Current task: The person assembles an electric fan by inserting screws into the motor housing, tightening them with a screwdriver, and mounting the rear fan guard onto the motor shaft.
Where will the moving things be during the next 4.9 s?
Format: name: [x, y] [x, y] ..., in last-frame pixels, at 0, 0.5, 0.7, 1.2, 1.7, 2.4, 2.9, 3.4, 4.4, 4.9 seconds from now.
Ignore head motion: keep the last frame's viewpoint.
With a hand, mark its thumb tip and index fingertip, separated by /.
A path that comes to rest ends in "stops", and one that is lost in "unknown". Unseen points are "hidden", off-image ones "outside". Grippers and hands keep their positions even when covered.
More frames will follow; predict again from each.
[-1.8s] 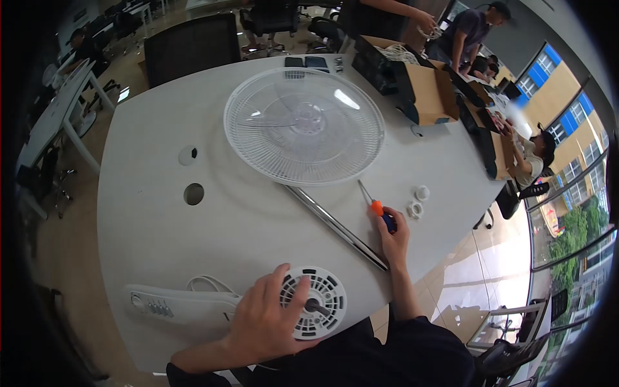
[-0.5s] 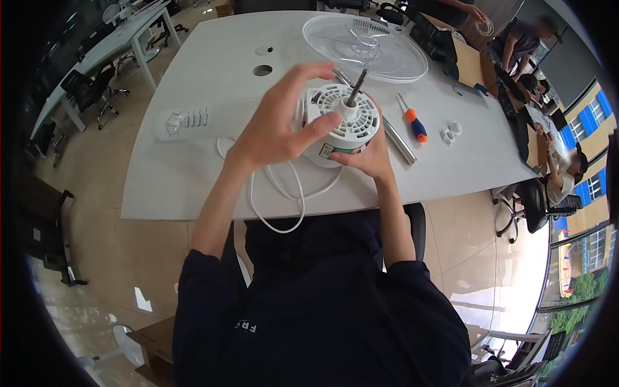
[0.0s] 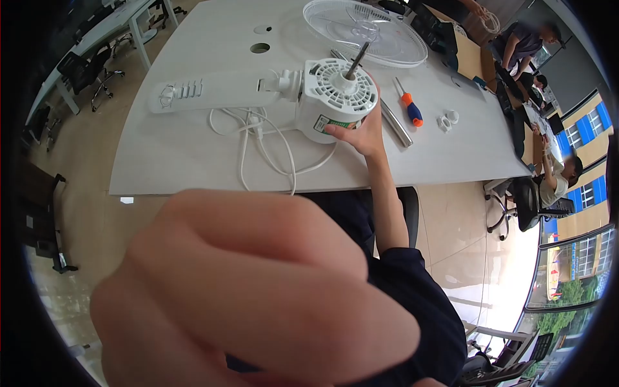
clear plastic fan blade: [365, 24] [365, 24] [365, 24] [365, 24] [365, 24] [365, 24] [365, 26] [399, 1] [372, 38] [381, 39]
left hand: [277, 371]/[295, 377] outside outside outside [284, 361]/[350, 219] [339, 130]/[321, 75] [340, 133]/[319, 78] [342, 129]/[318, 75] stops

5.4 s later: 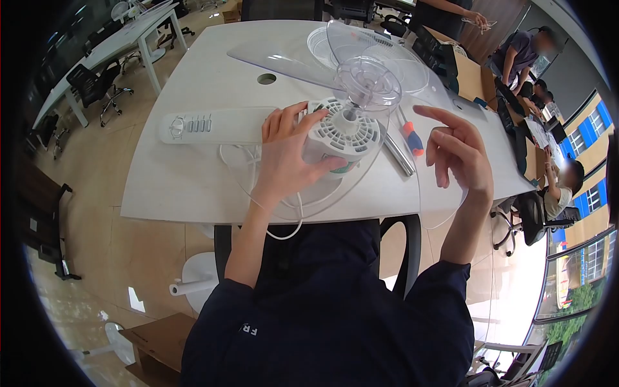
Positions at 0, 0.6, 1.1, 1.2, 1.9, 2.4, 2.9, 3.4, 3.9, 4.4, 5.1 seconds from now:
clear plastic fan blade: [368, 86] [362, 94] [363, 92] [363, 92] [363, 92] [363, 92] [363, 92] [363, 92] [363, 88] [413, 35] [469, 135]
left hand: [344, 164]/[323, 114] [341, 163]/[322, 115] [336, 159]/[319, 110] [337, 159]/[317, 108] [331, 158]/[320, 108] [334, 158]/[320, 110] [352, 162]/[322, 110] [350, 163]/[321, 108] [352, 165]/[332, 109] [347, 160]/[340, 106] [347, 164]/[338, 111]
right hand: [437, 131]/[416, 110] [441, 118]/[417, 112] [485, 104]/[472, 92] [489, 109]/[480, 97] [451, 139]/[457, 136] [453, 137]/[459, 140] [456, 140]/[460, 141] [471, 130]/[464, 124] [428, 145]/[407, 120] [472, 121]/[449, 90] [477, 152]/[473, 146]

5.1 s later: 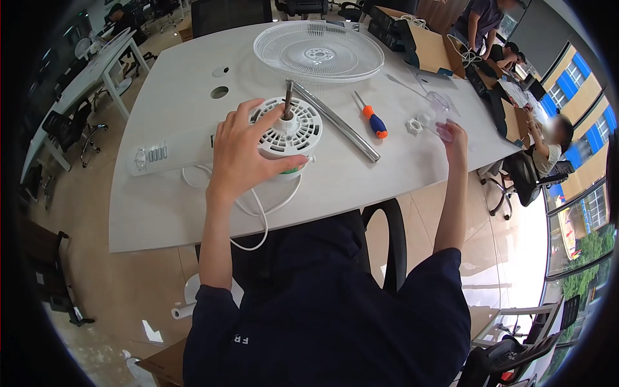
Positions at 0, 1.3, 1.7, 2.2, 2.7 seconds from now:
clear plastic fan blade: [437, 106] [415, 93] stops
right hand: [449, 123]/[445, 117] [383, 99]/[382, 90] [359, 67]/[366, 73] [368, 65]/[375, 72] [374, 57]/[370, 56]

